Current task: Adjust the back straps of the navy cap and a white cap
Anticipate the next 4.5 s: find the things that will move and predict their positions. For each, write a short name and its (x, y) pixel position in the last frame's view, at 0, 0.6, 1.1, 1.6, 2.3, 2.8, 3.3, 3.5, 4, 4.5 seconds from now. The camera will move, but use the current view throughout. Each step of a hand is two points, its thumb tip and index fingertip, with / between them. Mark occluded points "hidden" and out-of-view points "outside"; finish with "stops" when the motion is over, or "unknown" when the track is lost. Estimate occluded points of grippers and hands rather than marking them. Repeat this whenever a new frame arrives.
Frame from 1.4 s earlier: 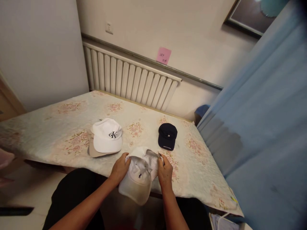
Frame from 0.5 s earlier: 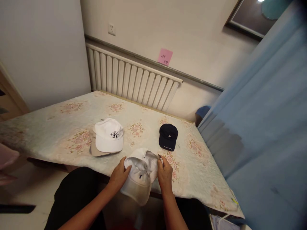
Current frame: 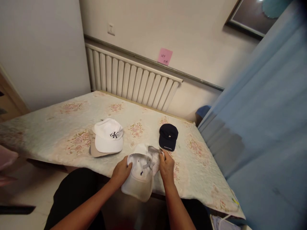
white cap with metal buckle: (141, 171) (140, 171) (141, 173) (141, 174) (141, 175) (141, 177) (141, 178) (140, 178) stops
left hand: (131, 162)/(131, 158) (129, 156)/(127, 151) (149, 165)/(149, 164) (147, 153)/(149, 159) (149, 155)/(149, 160) (150, 157)/(149, 163) (151, 162)/(150, 164) (150, 163)/(149, 165) (151, 164)/(148, 164) (148, 165)/(146, 166)
right hand: (162, 154)/(159, 149) (160, 154)/(157, 149) (156, 157)/(153, 151) (157, 160)/(153, 153) (151, 163)/(148, 158) (152, 164)/(148, 161) (150, 165)/(147, 158) (152, 165)/(147, 160) (151, 165)/(149, 159) (149, 168)/(147, 166)

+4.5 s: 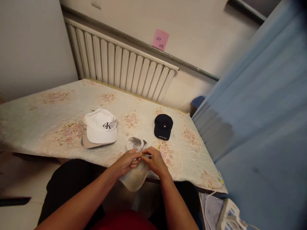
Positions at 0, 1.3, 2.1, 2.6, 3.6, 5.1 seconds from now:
left hand: (143, 154)/(140, 155) (143, 148)/(138, 147) unknown
right hand: (143, 157)/(141, 155) (149, 154)/(147, 151) (149, 154)/(148, 150) (148, 154)/(147, 151) (148, 154)/(147, 152) (146, 155)/(146, 152)

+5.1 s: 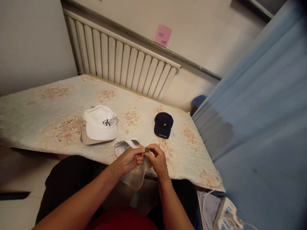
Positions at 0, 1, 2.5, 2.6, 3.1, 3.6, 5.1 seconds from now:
left hand: (146, 150)/(141, 152) (145, 149)/(142, 152) (144, 147)/(143, 150) (143, 148)/(142, 148) (133, 146)/(134, 144) (134, 146)/(136, 145) (137, 149)/(136, 145)

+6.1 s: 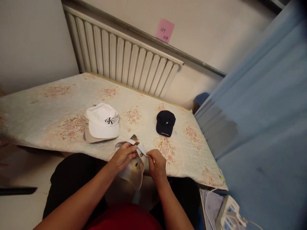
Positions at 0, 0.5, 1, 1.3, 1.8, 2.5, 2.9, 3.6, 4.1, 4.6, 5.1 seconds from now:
left hand: (138, 146)/(138, 143) (138, 146)/(138, 142) (144, 147)/(141, 148) (143, 147)/(141, 148) (141, 143)/(140, 147) (142, 144)/(141, 143) (142, 144)/(141, 142) (143, 148)/(143, 150) (145, 156)/(146, 153) (141, 157)/(145, 153) (140, 156)/(144, 155)
right hand: (151, 156)/(146, 156) (150, 157)/(144, 157) (144, 160)/(139, 158) (144, 161)/(139, 159) (143, 161)/(138, 158) (143, 158)/(141, 156) (140, 160)/(141, 155) (141, 159)/(142, 154) (143, 156)/(144, 156) stops

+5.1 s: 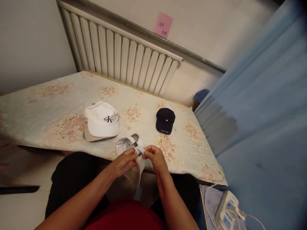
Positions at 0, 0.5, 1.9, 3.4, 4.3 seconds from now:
left hand: (140, 154)/(143, 153) (139, 154)/(142, 153) (139, 153)/(142, 151) (140, 152)/(141, 149) (140, 144)/(139, 147)
right hand: (144, 153)/(144, 152) (141, 154)/(142, 151) (142, 151)/(141, 152) (140, 158)/(140, 149) (140, 158)/(142, 147)

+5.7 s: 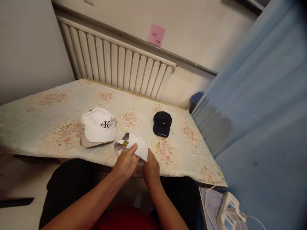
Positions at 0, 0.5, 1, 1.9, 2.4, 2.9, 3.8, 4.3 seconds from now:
white cap with metal buckle: (133, 148) (132, 145) (134, 137) (134, 135) (136, 136) (135, 137) (137, 139) (138, 141)
left hand: (138, 143)/(138, 138) (149, 149)/(149, 145) (147, 141)/(145, 134) (145, 140)/(143, 132) (146, 141)/(144, 134) (144, 142)/(142, 135) (141, 137)/(141, 131) (140, 137)/(141, 131)
right hand: (148, 159)/(148, 148) (145, 154)/(148, 145) (146, 150)/(149, 141) (144, 149)/(148, 139) (144, 149)/(146, 140) (143, 150)/(149, 138) (146, 148)/(153, 136) (147, 151)/(152, 137)

